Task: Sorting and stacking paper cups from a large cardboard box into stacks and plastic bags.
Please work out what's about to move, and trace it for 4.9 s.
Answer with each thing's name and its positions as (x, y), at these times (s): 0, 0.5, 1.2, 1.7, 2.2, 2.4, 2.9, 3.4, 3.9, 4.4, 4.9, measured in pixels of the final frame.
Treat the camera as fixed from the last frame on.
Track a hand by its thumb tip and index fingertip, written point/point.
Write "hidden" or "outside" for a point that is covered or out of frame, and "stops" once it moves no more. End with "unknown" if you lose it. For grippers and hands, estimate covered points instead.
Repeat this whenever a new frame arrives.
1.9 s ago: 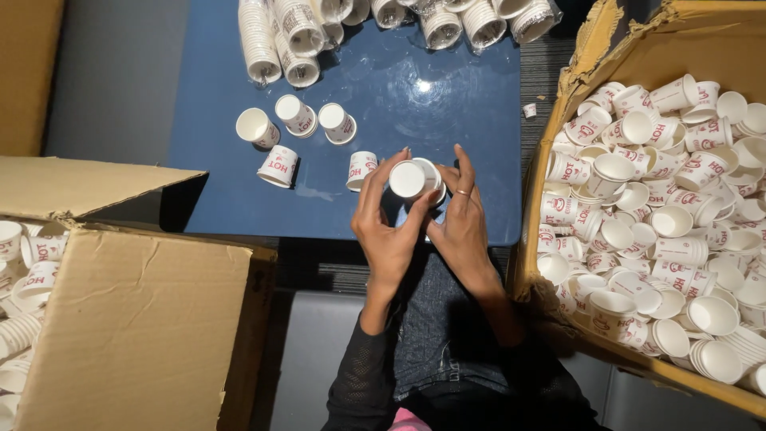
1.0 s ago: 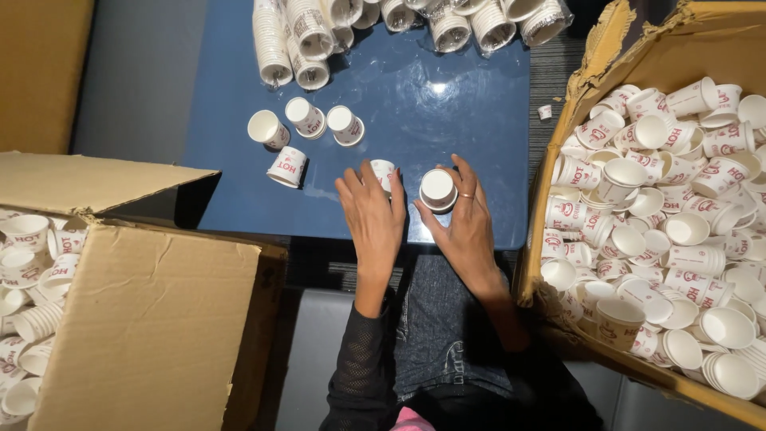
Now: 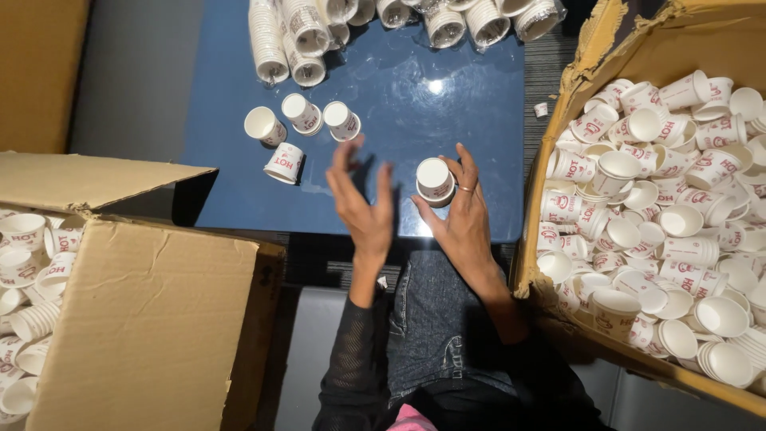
tall stack of white paper cups: (434, 183) (433, 187) (434, 186) (432, 184) (425, 198) (429, 196) (431, 186) (431, 185) (433, 184) (441, 177) (435, 186)
white paper cup with red print: (341, 121) (377, 128) (433, 179) (431, 178) hidden hidden hidden hidden hidden hidden hidden
white paper cup with red print: (284, 163) (284, 163) (284, 163) (290, 175) (416, 183) (428, 185) (430, 179) (430, 178) (432, 178) hidden hidden
white paper cup with red print: (264, 126) (264, 126) (264, 126) (264, 126) (264, 126) (264, 126) (264, 126) (252, 126) (393, 161) (418, 171) (435, 179)
left hand: (388, 165)/(351, 137) (373, 125)/(363, 105) (386, 174)/(364, 149) (303, 184)/(275, 163) (438, 195)/(410, 157) (447, 197)/(424, 168) (285, 161)/(214, 123) (265, 124)/(240, 112) (370, 181)/(395, 122) (428, 191)/(447, 155) (308, 120)/(273, 93)

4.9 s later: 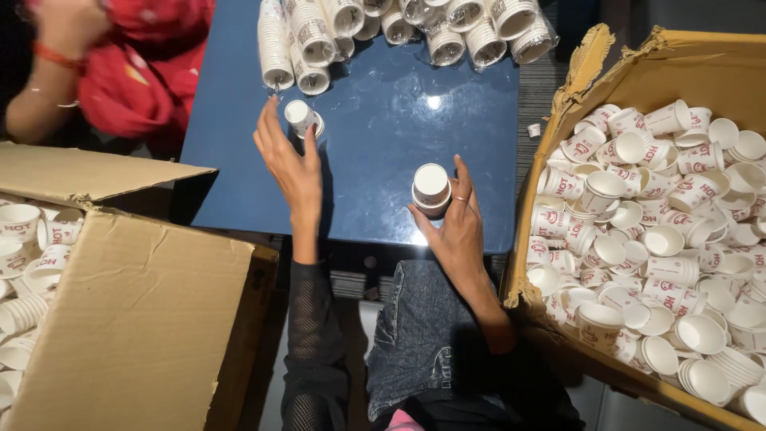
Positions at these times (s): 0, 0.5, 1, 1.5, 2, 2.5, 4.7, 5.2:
tall stack of white paper cups: (431, 192) (435, 187) (434, 186) (435, 193) (433, 191) (433, 183) (417, 177) (443, 186)
white paper cup with red print: (302, 117) (356, 124) (357, 116) (430, 161) (435, 176) (437, 174) hidden hidden
white paper cup with red print: hidden hidden (383, 155) (383, 155) (383, 155) (368, 155) (415, 166) (451, 169)
left hand: (311, 125)/(279, 97) (372, 138)/(354, 105) (371, 128)/(355, 96) (443, 181)/(433, 138) (432, 192)/(424, 154) (393, 157)/(363, 122) unknown
right hand: (410, 207)/(463, 159) (410, 206)/(470, 156) (406, 208)/(463, 158) (412, 208)/(463, 160) (420, 207)/(466, 158) (414, 201)/(463, 156) (397, 204)/(449, 150) (620, 370)/(626, 318)

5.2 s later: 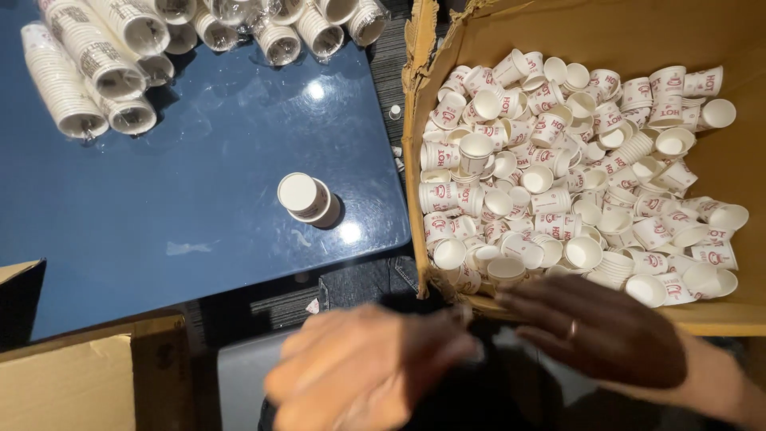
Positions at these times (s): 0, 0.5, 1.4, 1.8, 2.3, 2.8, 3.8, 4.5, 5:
tall stack of white paper cups: (310, 201) (310, 201) (310, 201) (310, 201) (315, 219) (320, 197) (324, 206) stops
nested white paper cups: hidden hidden (479, 202) (331, 213) (312, 196) hidden hidden hidden hidden
white paper cup with red print: hidden hidden (500, 182) (525, 161) (346, 200) (302, 180) (312, 197) stops
nested white paper cups: hidden hidden hidden hidden hidden hidden hidden (586, 212) (673, 113)
left hand: (429, 316)/(427, 296) (461, 234)/(467, 169) (497, 225)/(472, 178) (355, 236)/(304, 200) (334, 216)/(298, 193) (340, 215)/(303, 189) (472, 118)/(471, 111) (481, 184)/(482, 142) (486, 151)/(506, 131)
right hand: (522, 338)/(508, 295) (492, 191)/(470, 166) (487, 204)/(498, 170) (514, 180)/(529, 137) (351, 234)/(341, 186) (393, 181)/(361, 130) (507, 185)/(492, 165) (588, 231)/(566, 193) (663, 141)/(697, 107)

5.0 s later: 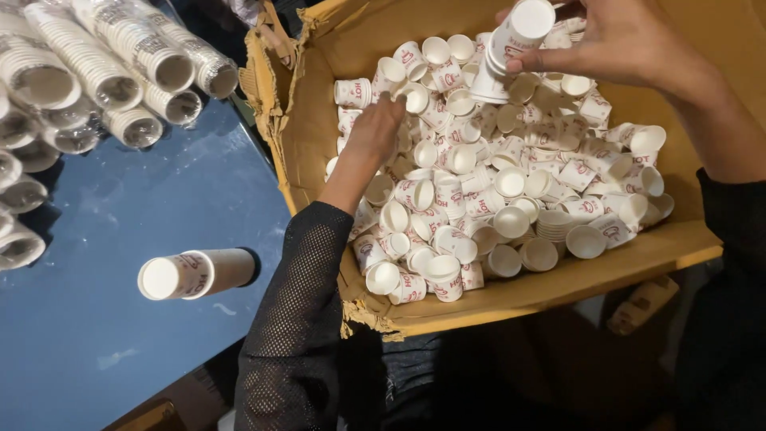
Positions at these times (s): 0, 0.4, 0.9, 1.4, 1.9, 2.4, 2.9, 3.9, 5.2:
tall stack of white paper cups: (203, 272) (203, 272) (203, 272) (203, 272) (203, 272) (203, 272) (203, 272) (233, 258) (199, 231)
nested white paper cups: (517, 38) (522, 14) (470, 57) (445, 92) (442, 90) (442, 133) (340, 194) (223, 239) hidden
nested white paper cups: hidden hidden hidden (379, 105) (361, 145) (127, 310) (187, 255) hidden hidden
left hand: (392, 133)/(401, 107) (431, 58)/(424, 72) (382, 50)/(396, 53) (377, 63)/(397, 61) (323, 77)/(359, 82) (6, 265)/(99, 243) (189, 218)/(213, 221) (273, 248)/(225, 228) unknown
right hand: (517, 70)/(539, 21) (514, 40)/(536, 28) (472, 85)/(477, 34) (464, 112)/(443, 70) (455, 105)/(440, 71) (455, 150)/(433, 118) (358, 217)/(328, 169) (293, 257)/(222, 242) (658, 213)/(684, 193)

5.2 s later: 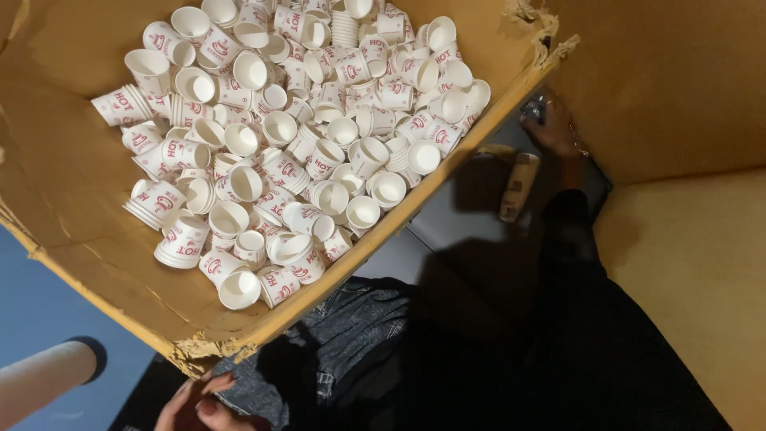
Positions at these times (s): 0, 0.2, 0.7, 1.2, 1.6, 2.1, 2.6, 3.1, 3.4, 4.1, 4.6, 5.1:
tall stack of white paper cups: (38, 381) (38, 381) (38, 381) (38, 381) (38, 381) (38, 381) (38, 381) (38, 381) (38, 381) (38, 401) (53, 415) (64, 390)
clear plastic sleeve bag: (537, 111) (531, 116) (507, 181) (461, 122) outside outside (58, 377) (64, 394) (48, 409) (20, 410) (34, 424) (67, 400)
right hand: (524, 117)/(535, 90) (518, 121)/(526, 109) (575, 182)/(566, 175) (457, 158)/(454, 145) outside outside (76, 366)/(66, 348) (105, 354)/(97, 362) (97, 361)/(61, 362) (131, 389)/(72, 359) (129, 413)/(56, 412) (116, 415)/(39, 421)

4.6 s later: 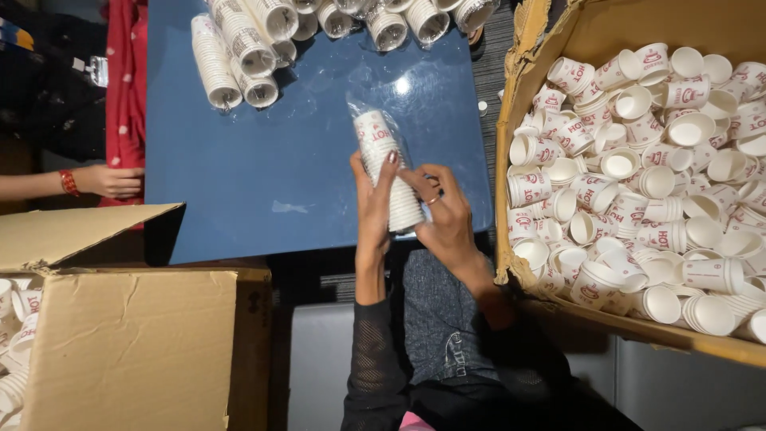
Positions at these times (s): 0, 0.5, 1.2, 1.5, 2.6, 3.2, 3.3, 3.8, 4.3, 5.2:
tall stack of white paper cups: (388, 170) (414, 167) (422, 164) (416, 163) (400, 162) (404, 164) (404, 164) (405, 164) (404, 162) (358, 161)
clear plastic sleeve bag: (384, 165) (414, 174) (420, 172) (416, 170) (399, 167) (403, 167) (404, 167) (406, 166) (404, 165) (358, 158)
left hand: (391, 160)/(381, 149) (414, 231)/(412, 211) (385, 241)/(396, 235) (409, 222)/(419, 170) (398, 211)/(406, 168) (406, 215)/(411, 171) (409, 219)/(412, 170) (413, 211)/(412, 173) (410, 205)/(409, 172) (386, 187)/(361, 157)
right hand: (401, 212)/(400, 172) (408, 207)/(410, 170) (436, 206)/(430, 177) (433, 205)/(431, 178) (417, 207)/(426, 186) (420, 206)/(429, 189) (423, 207)/(431, 189) (423, 206)/(431, 190) (420, 206)/(427, 190) (415, 205)/(421, 183)

